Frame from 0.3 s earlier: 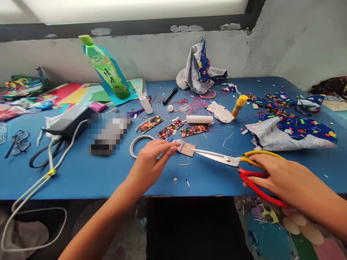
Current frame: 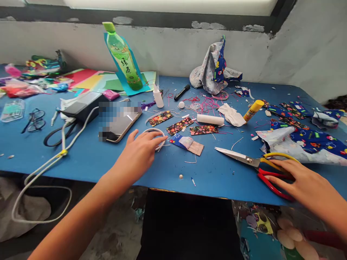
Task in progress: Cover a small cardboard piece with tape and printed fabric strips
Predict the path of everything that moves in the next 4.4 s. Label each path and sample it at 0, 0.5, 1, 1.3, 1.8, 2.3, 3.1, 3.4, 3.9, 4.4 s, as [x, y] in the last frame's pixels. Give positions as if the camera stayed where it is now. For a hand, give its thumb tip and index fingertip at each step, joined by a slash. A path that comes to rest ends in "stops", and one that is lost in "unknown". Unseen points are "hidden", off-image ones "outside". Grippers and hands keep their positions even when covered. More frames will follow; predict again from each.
small strip of tape: [166, 143] [195, 157] [199, 147] stops
left hand: [158, 142]/[168, 138] [192, 160]/[190, 163] [197, 151]/[194, 152] [198, 146]/[199, 148] [194, 147]/[194, 150] [193, 142]/[194, 146] [192, 147]/[194, 146] [192, 151]/[197, 146] [185, 148]/[194, 148] [191, 151]/[195, 150]
right hand: [265, 172]/[267, 161] [246, 169]/[248, 173] [200, 154]/[197, 153] [204, 146]/[202, 149] [202, 150]/[203, 156] [201, 150]/[203, 155] [200, 151]/[202, 154] [199, 151]/[201, 154] [202, 154]/[202, 157] [205, 154]/[206, 157]

